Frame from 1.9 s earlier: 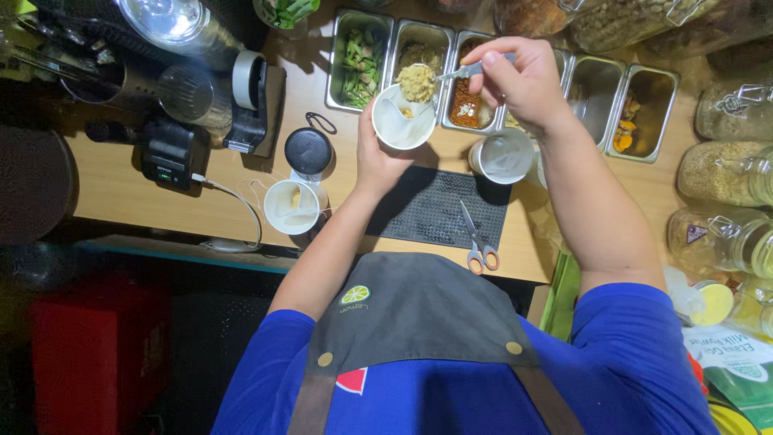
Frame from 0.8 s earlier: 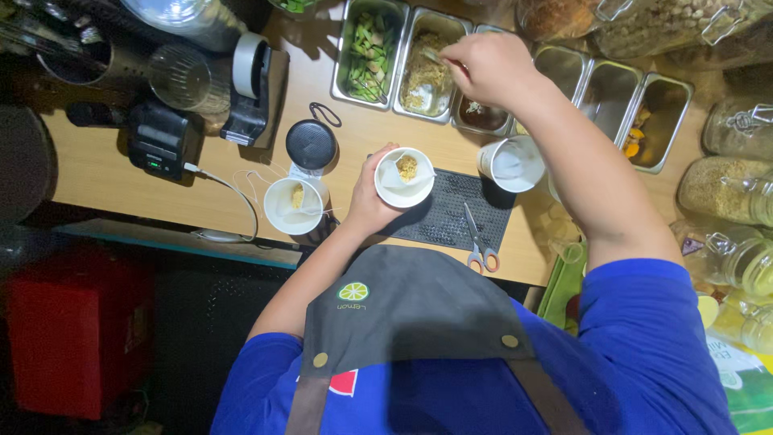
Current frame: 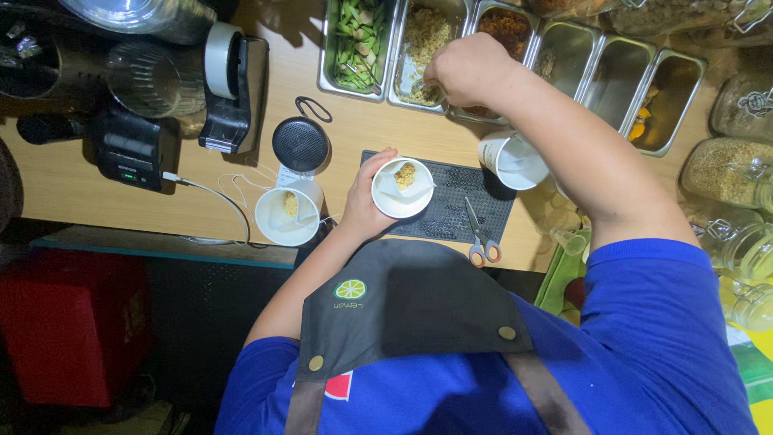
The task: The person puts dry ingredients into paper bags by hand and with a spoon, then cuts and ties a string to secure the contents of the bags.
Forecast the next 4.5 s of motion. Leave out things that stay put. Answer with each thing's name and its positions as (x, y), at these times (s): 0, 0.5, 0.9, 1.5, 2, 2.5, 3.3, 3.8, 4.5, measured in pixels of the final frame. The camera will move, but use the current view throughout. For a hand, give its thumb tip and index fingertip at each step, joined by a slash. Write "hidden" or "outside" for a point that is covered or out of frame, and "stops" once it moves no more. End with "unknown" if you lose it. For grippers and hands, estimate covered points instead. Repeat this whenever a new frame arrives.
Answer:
white paper cup with filter bag: (402, 187) (401, 184) (397, 178) (399, 161) (397, 159) (399, 197) (410, 222) (436, 233) (436, 233)
white paper cup with filter bag: (287, 215) (287, 215) (287, 215) (287, 215) (287, 215) (287, 215) (287, 215) (334, 225) (387, 213)
metal spoon: (420, 84) (414, 108) (458, 59) (449, 156) (435, 176) (437, 79) (396, 116) (396, 116) (410, 94)
left hand: (416, 203)/(387, 159) (415, 203)/(384, 155) (414, 192)/(377, 152) (423, 191)/(379, 136) (420, 187)/(377, 133) (414, 217)/(382, 168) (302, 248)/(251, 193) (343, 256)/(318, 195) (386, 236)/(369, 183)
right hand: (448, 84)/(433, 81) (431, 111)/(428, 110) (476, 33)/(464, 39) (489, 148)/(469, 141) (478, 189)/(455, 180) (468, 80)/(455, 72) (414, 251)/(400, 190) outside (426, 93)/(425, 88)

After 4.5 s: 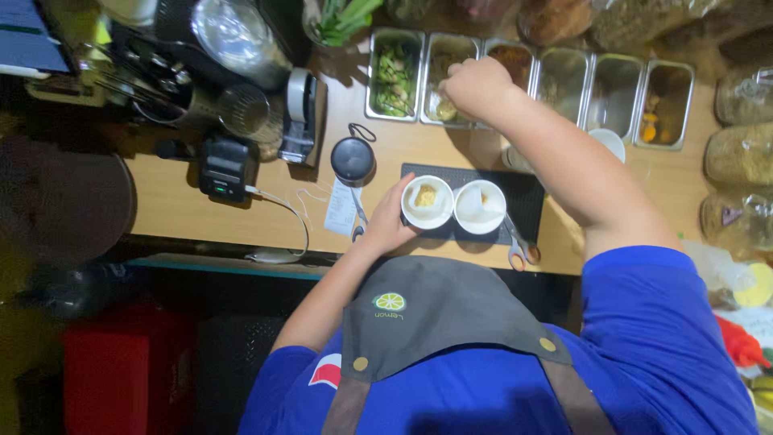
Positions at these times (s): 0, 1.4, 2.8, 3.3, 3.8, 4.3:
white paper cup with filter bag: (426, 202) (422, 200) (401, 190) (390, 160) (394, 184) (395, 183)
metal spoon: (440, 99) (443, 81) hidden hidden hidden hidden
small metal tongs: hidden hidden hidden (419, 120) (403, 86) (404, 86)
left hand: (426, 224)/(409, 175) (427, 217)/(410, 180) (415, 207)/(391, 170) (405, 183)/(374, 144) (406, 201)/(380, 164) (406, 200)/(382, 165)
right hand: (453, 97)/(451, 95) (465, 63)/(466, 61) (407, 92)/(408, 86) (441, 121)/(425, 111) (418, 89)/(420, 73) (402, 97)/(406, 89)

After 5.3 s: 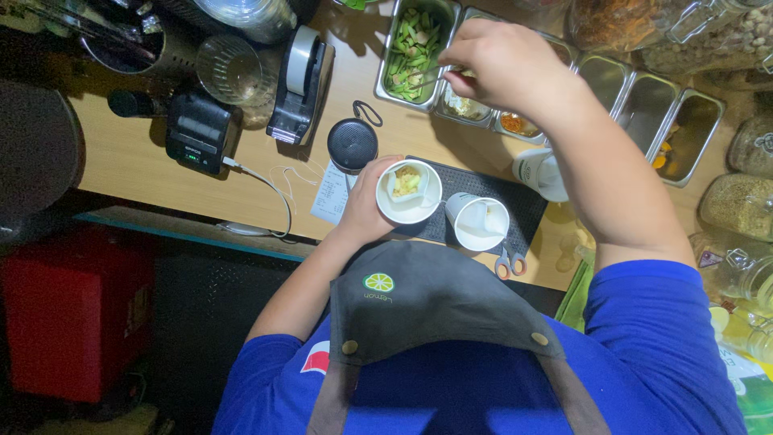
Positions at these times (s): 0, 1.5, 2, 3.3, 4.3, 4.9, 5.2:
white paper cup with filter bag: (408, 192) (412, 214) (417, 213) (420, 223) (423, 213) stops
small metal tongs: (432, 74) hidden hidden (521, 252) hidden (437, 74) hidden
left hand: (414, 207)/(397, 160) (415, 226)/(404, 180) (416, 225)/(410, 185) (416, 229)/(411, 189) (419, 219)/(410, 180) stops
right hand: (450, 80)/(446, 65) (441, 83)/(441, 69) (430, 77)/(429, 71) (525, 262)/(524, 247) (433, 91)/(427, 80) (446, 81)/(436, 68) (441, 79)/(433, 57)

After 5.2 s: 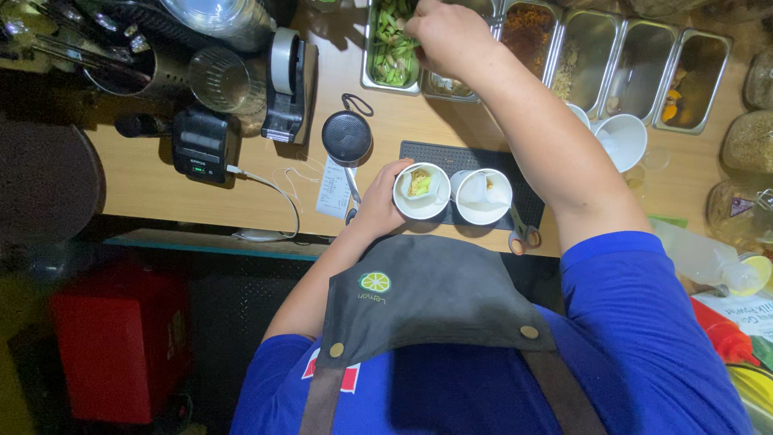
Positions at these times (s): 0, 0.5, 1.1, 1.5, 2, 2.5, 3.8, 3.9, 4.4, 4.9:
small metal tongs: hidden hidden hidden hidden (460, 83) (510, 212) (398, 82) stops
gray and orange scissors: (521, 232) (521, 232) (521, 232) (521, 232) (521, 232) (521, 232) (521, 232) (521, 232) (521, 232) (505, 224)
long green leaf: hidden hidden hidden hidden hidden hidden (350, 8) (381, 58) (369, 212) (403, 209)
left hand: (423, 200)/(408, 163) (419, 199)/(406, 163) (418, 199)/(405, 163) (419, 200)/(404, 164) (422, 204)/(411, 165) (425, 225)/(418, 173) (316, 239)/(304, 210) (313, 229)/(301, 197) (344, 225)/(356, 223) (370, 218)/(374, 207)
right hand: (420, 54)/(409, 34) (408, 59)/(405, 56) (415, 51)/(413, 53) (415, 60)/(406, 64) (484, 97)/(469, 81) (533, 229)/(531, 210) (438, 10)/(456, 25) (449, 86)/(452, 89) (455, 256)/(456, 247) (496, 249)/(511, 236)

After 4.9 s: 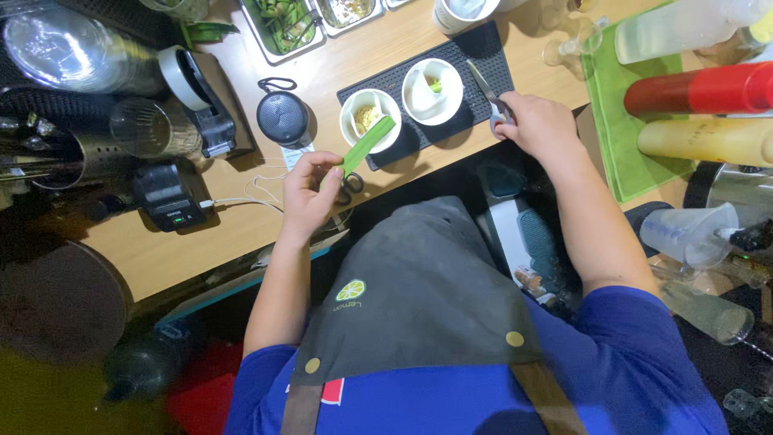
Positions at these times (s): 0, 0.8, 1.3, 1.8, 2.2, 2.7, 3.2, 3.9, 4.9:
gray and orange scissors: (492, 98) (384, 163) (385, 163) (388, 162) (388, 165) (387, 163) (395, 167) (398, 161) (447, 144)
long green leaf: (366, 144) (335, 159) (340, 149) (347, 142) (348, 142) (351, 141) (358, 134) (363, 135) (425, 91)
left hand: (339, 171)/(337, 159) (316, 182)/(313, 173) (327, 166)/(324, 157) (338, 152)/(335, 144) (347, 143)/(338, 137) (353, 149)/(349, 135) (355, 150)/(346, 138) (360, 148)/(358, 137) (413, 98)/(410, 86)
right hand: (498, 131)/(507, 107) (394, 190)/(381, 169) (392, 192)/(380, 172) (394, 187)/(385, 173) (397, 191)/(388, 175) (393, 188)/(383, 173) (404, 192)/(391, 177) (404, 184)/(393, 169) (449, 175)/(437, 151)

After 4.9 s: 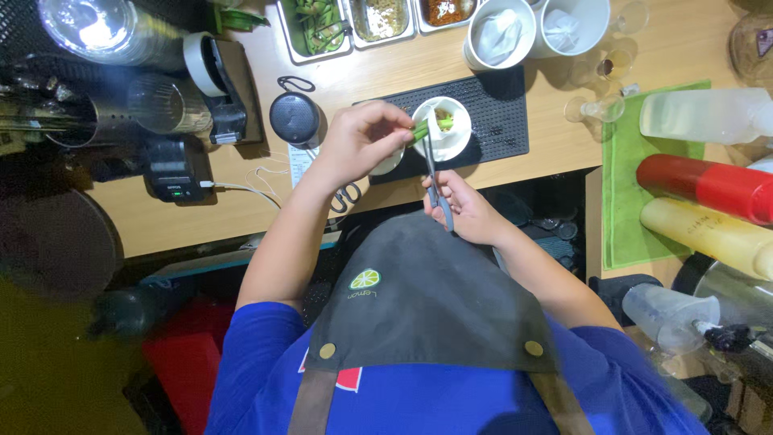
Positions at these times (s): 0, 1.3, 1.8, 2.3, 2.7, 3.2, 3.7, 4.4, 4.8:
gray and orange scissors: (434, 182) (501, 158) (524, 138) (524, 143) (521, 147) (526, 137) (513, 155) (592, 133) (585, 149)
folded green leaf pieces: (239, 21) (239, 21) (257, 16) (247, 7) outside outside (396, 137) (472, 185) (510, 176)
left hand: (406, 135)/(406, 124) (469, 119)/(466, 113) (284, 39)/(271, 8) (265, 19)/(259, 10) (274, 45)/(276, 46) outside (383, 148)/(390, 137) (489, 183)/(488, 185) (522, 176)/(520, 167)
right hand: (430, 212)/(424, 186) (506, 182)/(488, 169) (529, 164)/(509, 149) (527, 168)/(509, 151) (526, 167)/(507, 153) (531, 158)/(512, 145) (488, 192)/(500, 154) (550, 172)/(568, 140) (550, 186)/(561, 153)

